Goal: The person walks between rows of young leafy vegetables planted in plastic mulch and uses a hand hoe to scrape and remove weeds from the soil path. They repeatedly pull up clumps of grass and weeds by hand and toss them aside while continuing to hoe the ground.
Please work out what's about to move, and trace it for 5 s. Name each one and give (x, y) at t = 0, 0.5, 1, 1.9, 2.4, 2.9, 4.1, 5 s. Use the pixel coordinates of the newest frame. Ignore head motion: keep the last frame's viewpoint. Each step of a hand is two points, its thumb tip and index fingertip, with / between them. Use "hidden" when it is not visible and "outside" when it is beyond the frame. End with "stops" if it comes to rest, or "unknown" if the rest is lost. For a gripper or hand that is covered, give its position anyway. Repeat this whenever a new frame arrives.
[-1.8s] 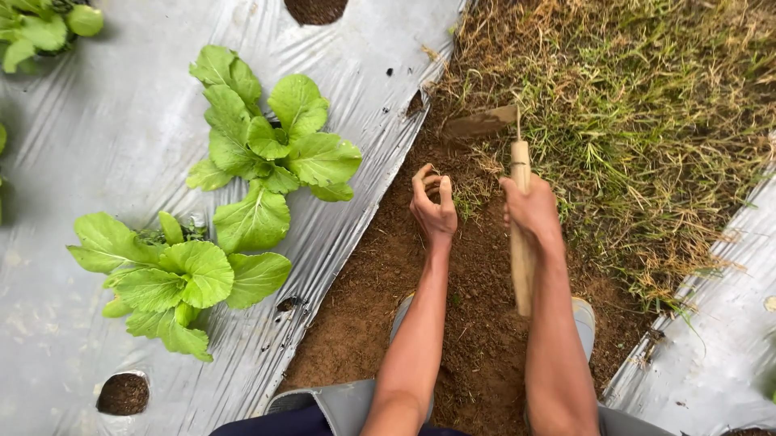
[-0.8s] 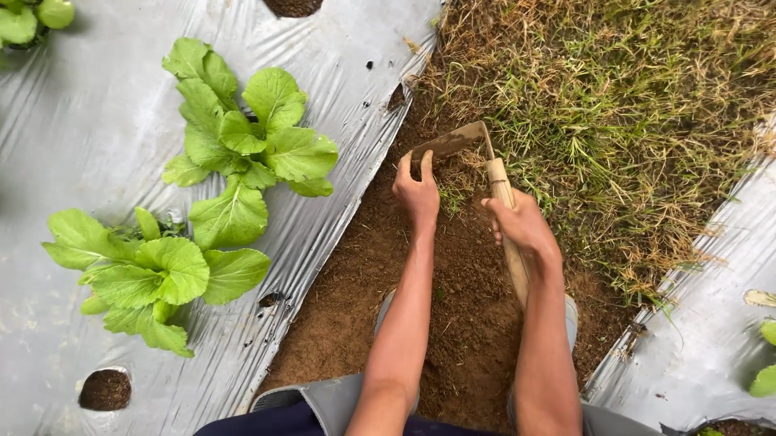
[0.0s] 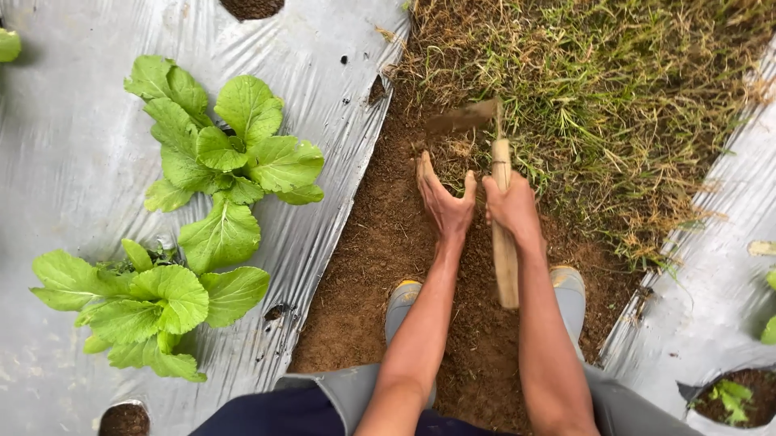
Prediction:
hand hoe with wooden handle: (502, 177) (519, 211) (543, 202) (543, 210) (559, 219) (529, 231) (530, 228) (550, 228)
left hand: (468, 174)/(426, 153) (465, 147)/(449, 131) (477, 189)/(472, 177) (482, 161)/(481, 143) (478, 162)/(471, 153) (461, 163)/(461, 160) (463, 173)/(452, 157) (468, 167)/(473, 161)
right hand: (485, 181)/(488, 185) (503, 212)/(504, 218) (521, 202)/(518, 207) (526, 208)/(526, 212) (540, 213)/(535, 215) (513, 229)/(510, 230) (515, 234)/(515, 230) (534, 227)/(533, 227)

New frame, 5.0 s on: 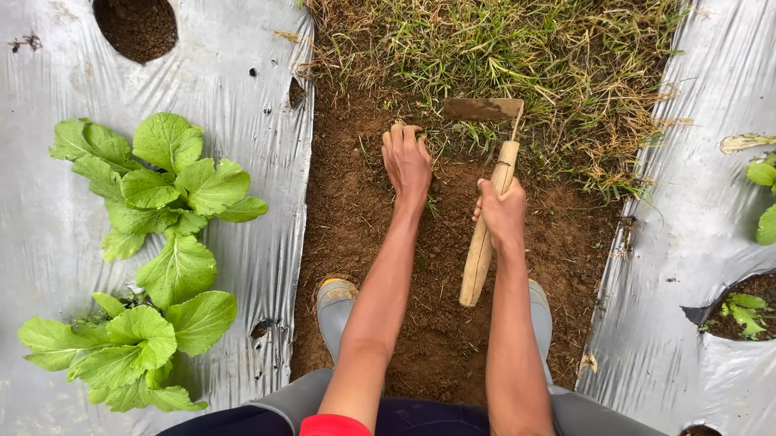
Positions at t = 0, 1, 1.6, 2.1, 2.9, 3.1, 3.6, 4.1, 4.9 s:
hand hoe with wooden handle: (502, 177) (501, 179) (488, 194) (497, 193) (474, 189) (478, 153) (461, 160) (467, 155) (461, 165)
left hand: (417, 139)/(420, 132) (414, 168)/(415, 160) (411, 166)/(384, 152) (410, 166)/(387, 152) (394, 173)/(384, 163) (395, 173)/(383, 161) (386, 171)/(377, 158) (388, 170)/(377, 157) (379, 149)/(356, 136)
right hand: (485, 181)/(486, 181) (482, 188)/(484, 181) (473, 205)/(476, 197) (480, 202)/(482, 196) (460, 195)/(460, 195) (458, 156)/(460, 156) (448, 170)/(455, 168) (449, 167)/(451, 161) (449, 181)/(453, 175)

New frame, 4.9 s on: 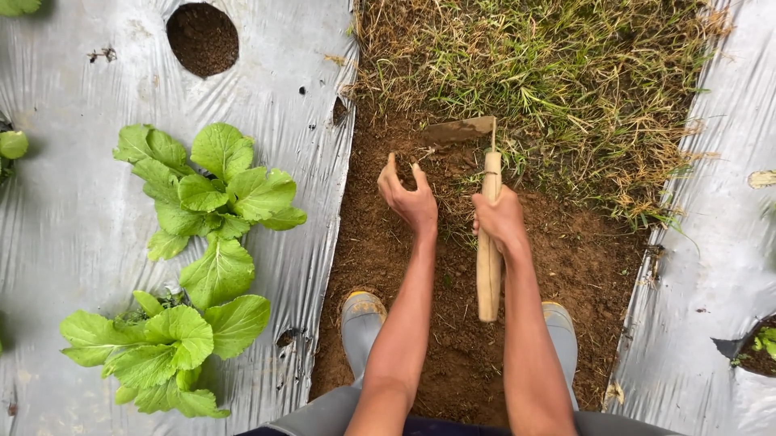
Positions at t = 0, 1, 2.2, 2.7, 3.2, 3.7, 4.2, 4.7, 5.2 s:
hand hoe with wooden handle: (491, 188) (477, 188) (481, 174) (487, 206) (493, 197) (513, 204) (506, 229) (487, 236) (541, 234)
left hand: (412, 169)/(390, 155) (424, 183)/(424, 180) (391, 202)/(388, 177) (388, 184)/(387, 157) (382, 160)/(383, 139) (442, 163)/(442, 149) (439, 170)/(440, 153) (455, 176)/(450, 157) (449, 183)/(449, 170)
right hand: (479, 203)/(482, 197) (465, 201)/(467, 197) (464, 186)/(467, 181) (470, 215)/(475, 211) (472, 200)/(478, 196) (489, 209)/(493, 205) (487, 234)/(492, 231) (471, 235)/(470, 241) (521, 225)/(519, 226)

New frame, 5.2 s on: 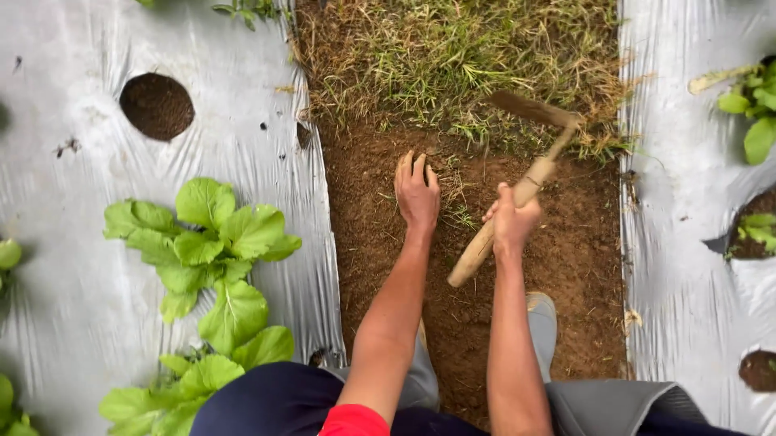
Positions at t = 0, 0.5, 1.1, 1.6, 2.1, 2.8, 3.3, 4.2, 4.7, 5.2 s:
hand hoe with wooden handle: (525, 189) (504, 191) (490, 192) (484, 167) (465, 166) (429, 163) (410, 164) (416, 148) (429, 181) (525, 169)
left hand: (427, 169)/(423, 157) (433, 181)/(430, 170) (409, 181)/(405, 167) (428, 181)/(419, 168) (371, 179)/(363, 168) (361, 176)/(354, 167) (351, 181)/(340, 172) (350, 179)/(339, 170) (357, 172)/(346, 162) (444, 164)/(432, 149)
right hand: (504, 187)/(502, 188) (489, 189)/(490, 193) (475, 196)/(477, 197) (469, 167)/(466, 175) (449, 160)/(446, 169) (413, 164)/(414, 173) (398, 169)/(401, 174) (401, 156)/(403, 157) (418, 190)/(421, 193) (505, 171)/(506, 170)

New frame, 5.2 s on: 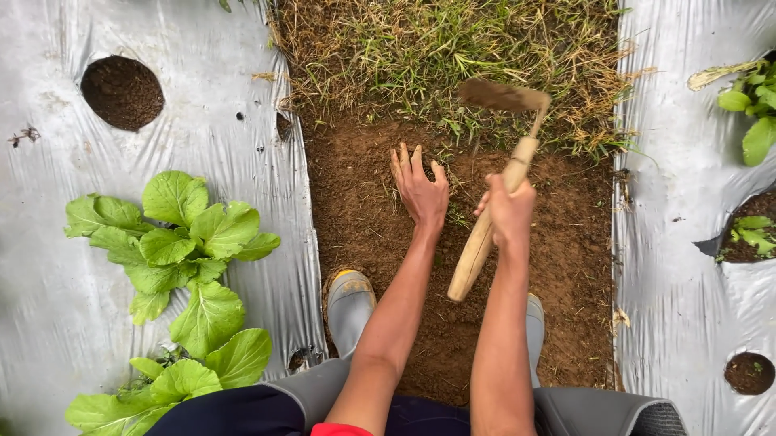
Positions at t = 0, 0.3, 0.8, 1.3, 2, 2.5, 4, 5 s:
hand hoe with wooden handle: (513, 174) (501, 183) (497, 192) (510, 196) (514, 194) (496, 213) (493, 200) (490, 211)
left hand: (430, 165)/(418, 149) (437, 170)/(430, 154) (442, 134)/(425, 119) (441, 149)/(440, 143) (437, 161)/(438, 156) (438, 165)/(438, 163) (421, 169)/(414, 153) (425, 177)/(422, 166)
right hand: (493, 176)/(494, 174) (485, 187)/(485, 189) (484, 197)/(483, 197) (494, 198)/(492, 200) (496, 193)/(495, 193) (482, 213)/(480, 215) (473, 203)/(473, 203) (475, 215)/(475, 214)

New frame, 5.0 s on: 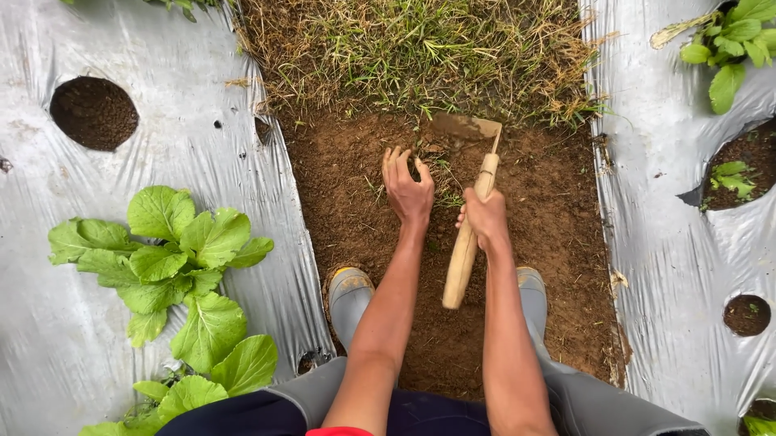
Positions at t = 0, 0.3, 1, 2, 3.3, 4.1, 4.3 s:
hand hoe with wooden handle: (483, 187) (494, 175) (475, 180) (477, 142) (468, 143) (459, 150) (468, 139)
left hand: (414, 163)/(409, 153) (417, 165)/(413, 156) (437, 157)/(435, 154) (401, 119)/(401, 116) (400, 128)/(396, 120) (404, 129)/(403, 128) (403, 130)/(402, 129)
right hand: (468, 193)/(467, 193) (474, 182)/(474, 179) (460, 189)/(461, 189) (459, 151)/(460, 149) (447, 153)/(449, 152) (447, 163)/(447, 156) (445, 152)/(447, 145)

